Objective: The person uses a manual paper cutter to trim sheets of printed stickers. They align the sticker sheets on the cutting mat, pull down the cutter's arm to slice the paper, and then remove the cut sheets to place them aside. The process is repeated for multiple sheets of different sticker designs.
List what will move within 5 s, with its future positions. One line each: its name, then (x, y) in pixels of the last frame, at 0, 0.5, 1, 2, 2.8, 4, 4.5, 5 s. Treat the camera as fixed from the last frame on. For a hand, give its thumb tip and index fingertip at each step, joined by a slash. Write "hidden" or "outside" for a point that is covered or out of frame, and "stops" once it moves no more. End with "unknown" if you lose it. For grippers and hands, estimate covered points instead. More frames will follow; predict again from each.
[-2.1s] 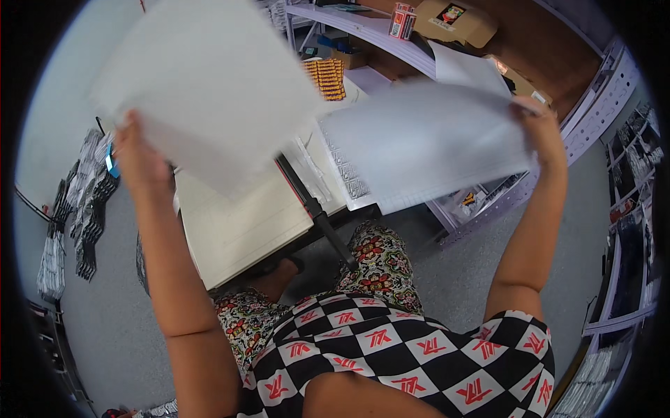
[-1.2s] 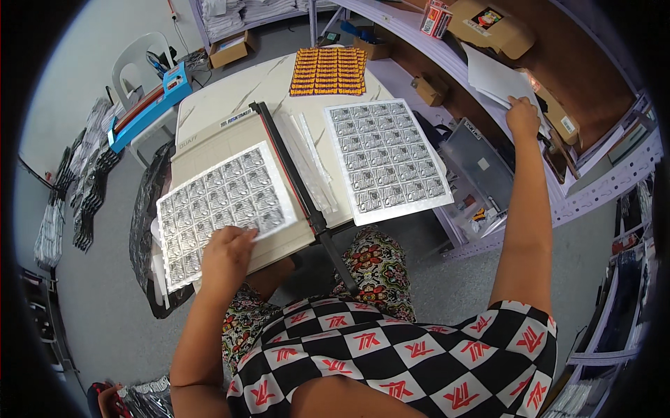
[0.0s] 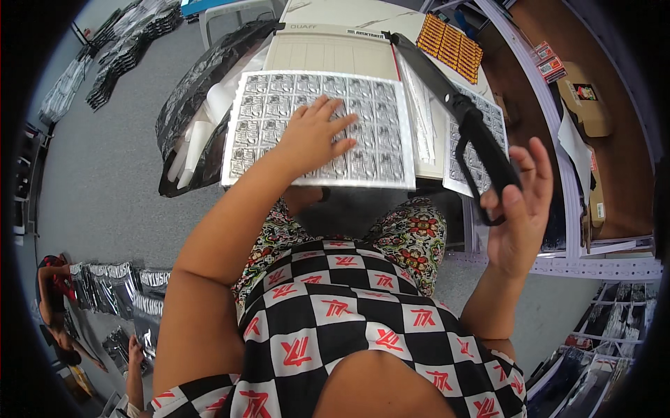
black-and-white sticker sheet: (319, 130) (326, 102) (333, 80) (334, 82) (331, 83) (332, 87) (322, 116) (333, 147)
black paper cutter arm: (463, 111) (464, 113) (461, 121) (448, 142) (439, 153) (434, 161) (469, 117) (465, 118)
right hand: (499, 194)/(525, 143) (490, 184)/(497, 154) (484, 197)/(492, 165) (452, 221)/(466, 194) (438, 228)/(451, 207) (429, 231)/(441, 213) (493, 197)/(505, 162) (492, 195)/(503, 163)

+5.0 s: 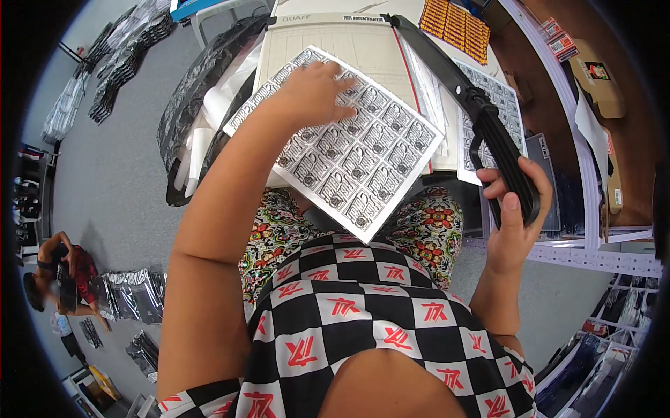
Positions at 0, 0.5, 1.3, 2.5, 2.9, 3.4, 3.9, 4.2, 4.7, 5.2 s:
black-and-white sticker sheet: (337, 141) (336, 68) (332, 71) hidden (335, 71) (335, 70) (336, 72) (334, 73) (334, 72) (325, 96)
black paper cutter arm: (475, 104) (470, 101) (456, 111) (461, 115) (454, 126) (448, 138) (447, 145) (444, 148) (437, 155) (470, 124)
left hand: (353, 108)/(349, 82) (346, 49)/(332, 34) (361, 65)/(357, 48) unknown
right hand: (507, 194)/(519, 155) (505, 197)/(514, 149) (492, 211)/(498, 172) (494, 210)/(499, 171) (475, 222)/(484, 187) (455, 227)/(464, 200) (450, 227)/(459, 203) (446, 229)/(455, 205) (437, 228)/(445, 209) (490, 256)/(501, 205)

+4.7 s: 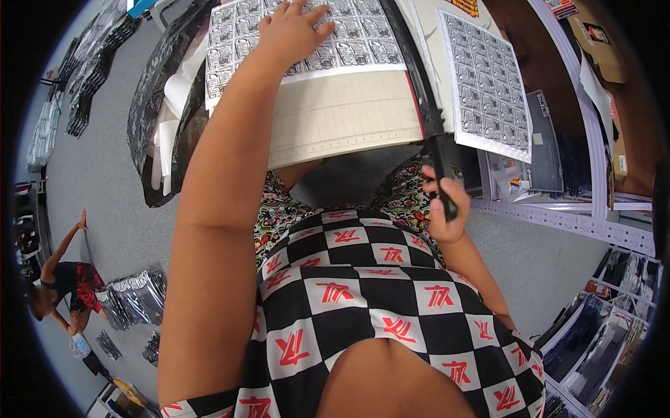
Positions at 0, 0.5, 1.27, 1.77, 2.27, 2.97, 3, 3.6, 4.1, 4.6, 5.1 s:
black-and-white sticker sheet: (304, 34) (295, 62) (335, 61) (343, 51) (332, 44) (330, 45) (330, 45) (329, 46) stops
black paper cutter arm: (431, 117) (479, 81) (462, 80) (471, 65) (475, 53) (467, 64) (467, 65) (460, 76) (449, 94) (443, 103) (441, 109)
left hand: (327, 25)/(317, 6) (319, 40)/(305, 26) (286, 38)/(282, 24) (287, 35)/(287, 18) (282, 29)/(284, 15) (280, 30)/(281, 14) stops
right hand: (436, 200)/(444, 178) (507, 257)/(523, 194) (477, 191)/(502, 152) (502, 165)/(513, 121) (522, 157)/(527, 118) (505, 172)/(512, 134) (504, 172)/(512, 134) (486, 181)/(497, 148) (459, 193)/(472, 167) (452, 195)/(463, 171) (446, 196)/(457, 175)

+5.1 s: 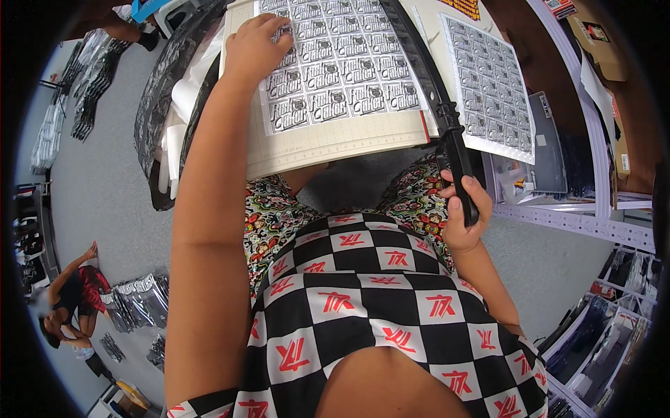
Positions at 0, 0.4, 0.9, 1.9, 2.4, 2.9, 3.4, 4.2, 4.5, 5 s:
black paper cutter arm: (446, 113) (445, 115) (441, 119) (439, 118) (437, 120) (436, 121) (475, 67) (482, 55) (486, 46) (473, 67)
right hand: (452, 198)/(462, 177) (450, 197)/(460, 178) (445, 198)/(456, 180) (442, 154)/(458, 107) (430, 157)/(458, 95) (430, 168)/(477, 108) (516, 168)/(536, 109) (529, 150)/(529, 113) (539, 142)/(535, 106) (515, 171)/(516, 135)

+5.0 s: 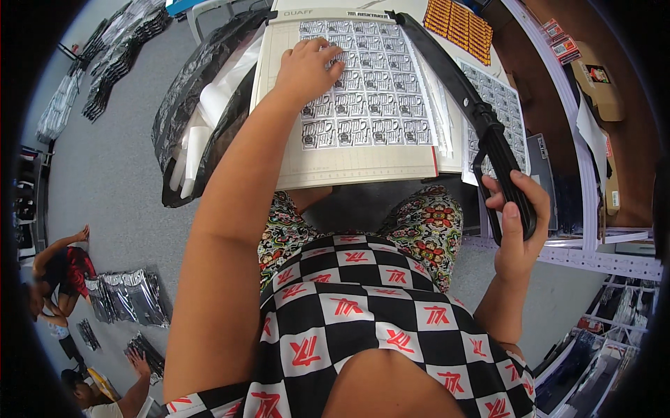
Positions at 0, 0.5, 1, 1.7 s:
black paper cutter arm: (482, 115) (480, 119) (479, 120) (462, 143)
right hand: (509, 203)/(512, 173) (504, 207)/(507, 177) (501, 209)/(505, 179) (466, 226)/(476, 200)

